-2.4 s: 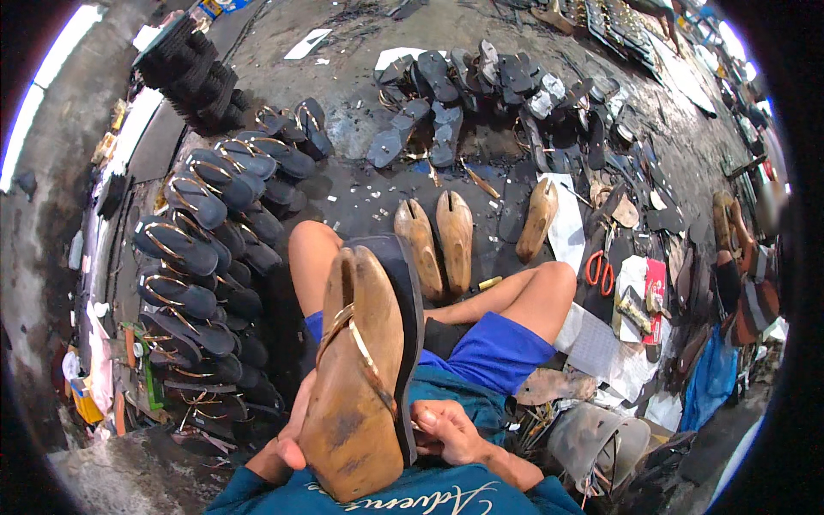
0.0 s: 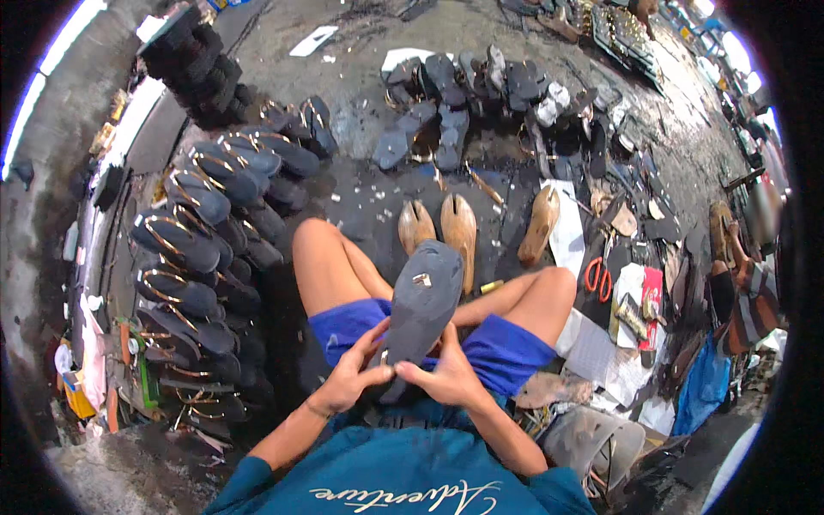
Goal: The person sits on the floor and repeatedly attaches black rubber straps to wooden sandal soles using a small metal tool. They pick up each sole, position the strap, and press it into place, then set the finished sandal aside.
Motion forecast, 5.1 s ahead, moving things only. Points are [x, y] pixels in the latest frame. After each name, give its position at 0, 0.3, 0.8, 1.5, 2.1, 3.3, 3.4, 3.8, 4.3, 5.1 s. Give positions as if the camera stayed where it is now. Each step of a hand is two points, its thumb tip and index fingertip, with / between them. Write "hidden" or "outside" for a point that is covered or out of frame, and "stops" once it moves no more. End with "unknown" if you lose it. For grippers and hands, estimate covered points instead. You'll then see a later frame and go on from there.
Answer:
wooden shoe last: hidden [431, 269] [504, 232] [504, 232] [504, 232] [504, 232] [504, 232] [497, 240] [375, 314] [403, 253]
black sandal with gold straps: [418, 313] [400, 256] [396, 274] [282, 114] [277, 121] stops
black sandal with gold straps: [404, 134] [404, 134] [404, 134] [417, 130] [388, 158] [433, 370] [436, 353] [395, 311] [363, 309] [386, 251]
left hand: [393, 370]/[391, 319] [375, 236]/[417, 229] [364, 234]/[422, 232] [289, 137]/[291, 129] [361, 207]/[353, 164] [407, 408]/[425, 390] [407, 377]/[416, 357] [405, 313]/[415, 301] [336, 302]/[372, 294] [402, 251]/[392, 231]
right hand: [401, 366]/[428, 309] [428, 326]/[453, 280] [468, 253]/[477, 224] [398, 168]/[417, 160] [414, 191]/[410, 197] [455, 421]/[441, 394] [456, 375]/[454, 339] [499, 257]/[504, 242] [385, 355]/[408, 309] [394, 339]/[432, 269]

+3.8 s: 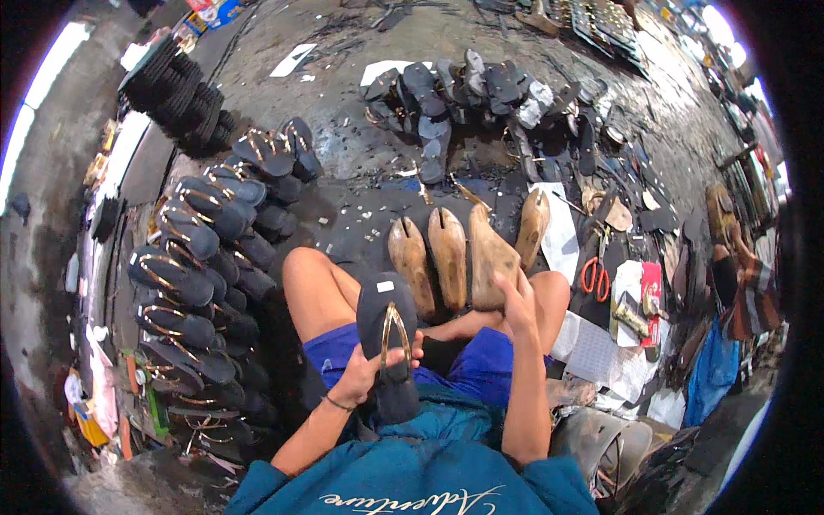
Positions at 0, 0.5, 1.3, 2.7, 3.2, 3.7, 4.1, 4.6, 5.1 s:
wooden shoe last: [493, 261] [372, 344] [397, 285] [475, 379] [481, 413] [440, 335] [448, 299] [491, 271] [491, 271]
black sandal with gold straps: [389, 345] [361, 339] [377, 286] [458, 353] [463, 386] [419, 312] [425, 281] [434, 308] [296, 179]
left hand: [401, 343]/[411, 329] [335, 331]/[370, 320] [393, 286]/[385, 262] [418, 365]/[412, 341] [415, 434]/[405, 456] [375, 323]/[432, 329] [407, 292]/[444, 295] [402, 291]/[450, 298] [307, 206]/[313, 197]
right hand: [496, 279]/[501, 262] [383, 384]/[404, 339] [390, 371]/[425, 301] [519, 404]/[457, 340] [521, 458]/[480, 406] [441, 376]/[447, 334] [444, 359]/[472, 310] [473, 270]/[475, 240] [518, 199]/[530, 180]

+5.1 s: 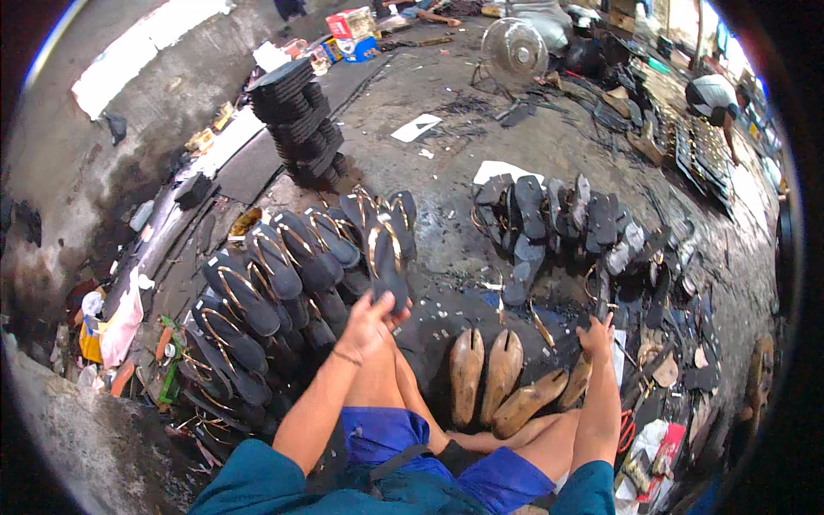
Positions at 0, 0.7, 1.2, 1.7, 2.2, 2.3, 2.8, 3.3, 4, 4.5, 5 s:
wooden shoe last: [529, 403] [529, 403] [529, 403] [534, 392] [426, 478] [414, 458] [395, 417] [430, 408] [389, 485] [476, 487] outside
black sandal with gold straps: [385, 264] [376, 221] stops
black sandal with gold straps: [601, 294] [496, 354] [400, 503] [399, 439] [398, 396] [405, 406] [386, 403] [410, 414] [439, 478] [487, 468] [466, 503]
left hand: [388, 295]/[396, 287] [466, 364]/[462, 335] [378, 506]/[399, 495] [396, 433]/[403, 417] [394, 390]/[419, 388] [385, 389]/[419, 397] [370, 395]/[410, 394] [430, 413]/[436, 377] outside/[383, 464] outside/[459, 446] outside
right hand: [577, 332]/[594, 315] [498, 415]/[506, 395] outside/[412, 498] [490, 408]/[542, 399] [442, 512]/[445, 481] [409, 499]/[437, 465] [393, 443]/[418, 420] [401, 461]/[463, 421] outside outside/[461, 450] outside/[472, 508]

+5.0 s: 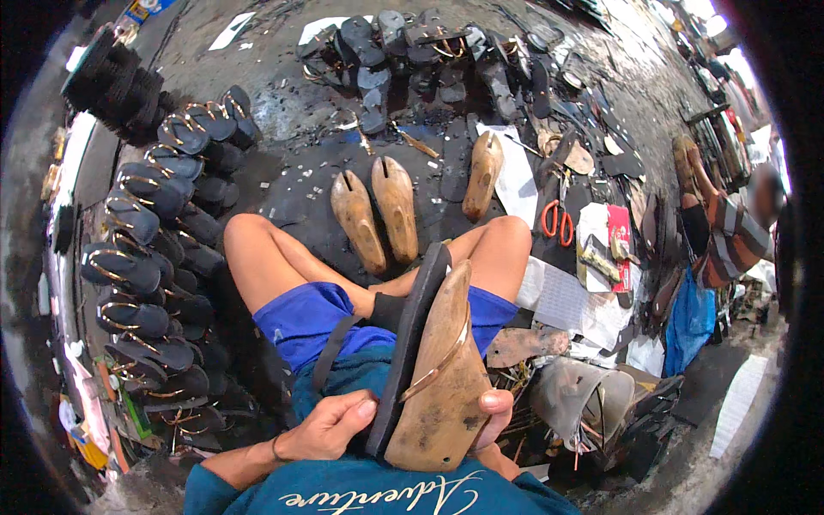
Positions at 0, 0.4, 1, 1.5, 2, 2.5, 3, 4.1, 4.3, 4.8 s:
wooden shoe last: [440, 380] [481, 360] [379, 296] [429, 252] [415, 236] [415, 236] [415, 236] [441, 261] [365, 344] [282, 303]
black sandal with gold straps: [408, 348] [450, 310] [330, 273] [293, 223] [283, 182] [168, 142] stops
black sandal with gold straps: [373, 100] [373, 100] [373, 100] [373, 100] [373, 100] [380, 108] [297, 231] [314, 295] [286, 265] [277, 297]
left hand: [369, 403]/[367, 424] [380, 355]/[389, 327] [342, 365]/[331, 283] [268, 194]/[313, 178] [294, 229]/[304, 217] [265, 185]/[260, 185] [319, 251]/[299, 213] [321, 287]/[335, 269] [286, 254]/[314, 246] [258, 307]/[302, 280]
right hand: [495, 399]/[433, 354] [456, 403]/[434, 310] [382, 326]/[401, 268] [443, 273]/[453, 246] [357, 153]/[361, 133] [383, 133]/[393, 132] [372, 293]/[389, 255] [470, 280]/[441, 258] [403, 350]/[384, 327] [299, 336]/[306, 293]

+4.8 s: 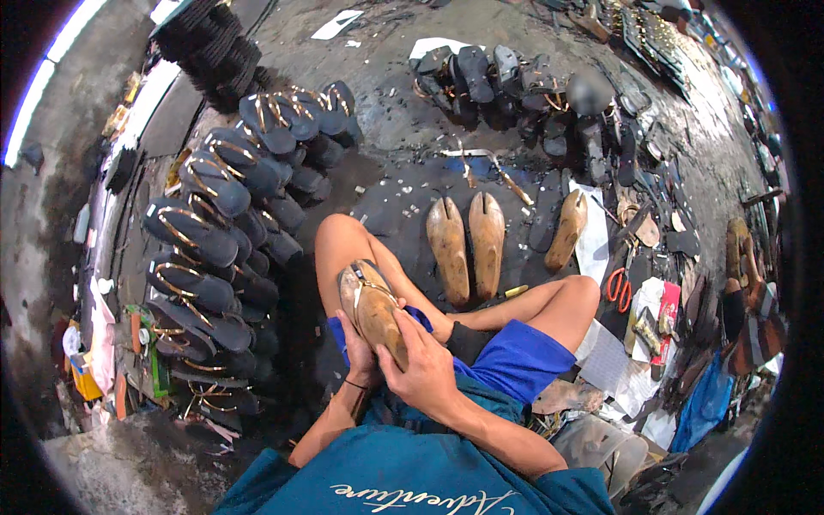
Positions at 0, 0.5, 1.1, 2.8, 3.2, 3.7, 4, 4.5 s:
wooden shoe last: [377, 315] [436, 258] [458, 293] [539, 388] [495, 339] [476, 332] [459, 323] [526, 371]
black sandal with gold straps: [364, 306] [423, 246] [466, 304] [513, 342] [462, 322] [449, 313] [436, 312] [515, 332]
left hand: [337, 309]/[386, 294] [410, 273]/[425, 255] [511, 264]/[505, 249] [447, 379]/[460, 371] [436, 304]/[464, 306] [420, 283]/[465, 293] [400, 289]/[446, 292] [503, 313]/[509, 279]
right hand: [382, 350]/[401, 311] [419, 317]/[457, 279] [451, 371]/[429, 323] [531, 437]/[501, 366] [483, 376]/[493, 326] [456, 376]/[498, 331] [455, 356]/[487, 320] [540, 378]/[501, 328]

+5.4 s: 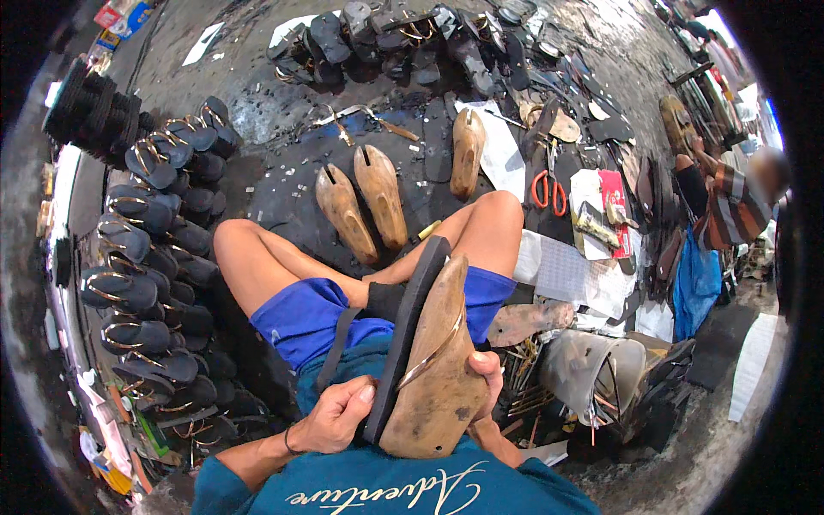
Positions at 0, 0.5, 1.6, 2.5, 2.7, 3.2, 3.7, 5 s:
wooden shoe last: [434, 367] [449, 330] [363, 227] [411, 202] stops
black sandal with gold straps: [404, 341] [409, 292] [299, 219] [357, 225] [306, 187] [126, 177] stops
black sandal with gold straps: [471, 62] [471, 62] [471, 62] [471, 62] [471, 62] [471, 62] [338, 195] [319, 311]
left hand: [371, 390]/[371, 410] [365, 344]/[376, 310] [272, 217]/[319, 186] [359, 299]/[366, 281] [326, 259]/[331, 252] [151, 186]/[161, 181] [319, 185]/[309, 175] [310, 293]/[298, 266]
right hand: [488, 355]/[435, 336] [429, 367]/[390, 283] [380, 277]/[389, 229] [380, 177]/[374, 163] [371, 151]/[371, 120] [440, 100]/[439, 93] [388, 225]/[400, 203] [448, 158]/[472, 145]

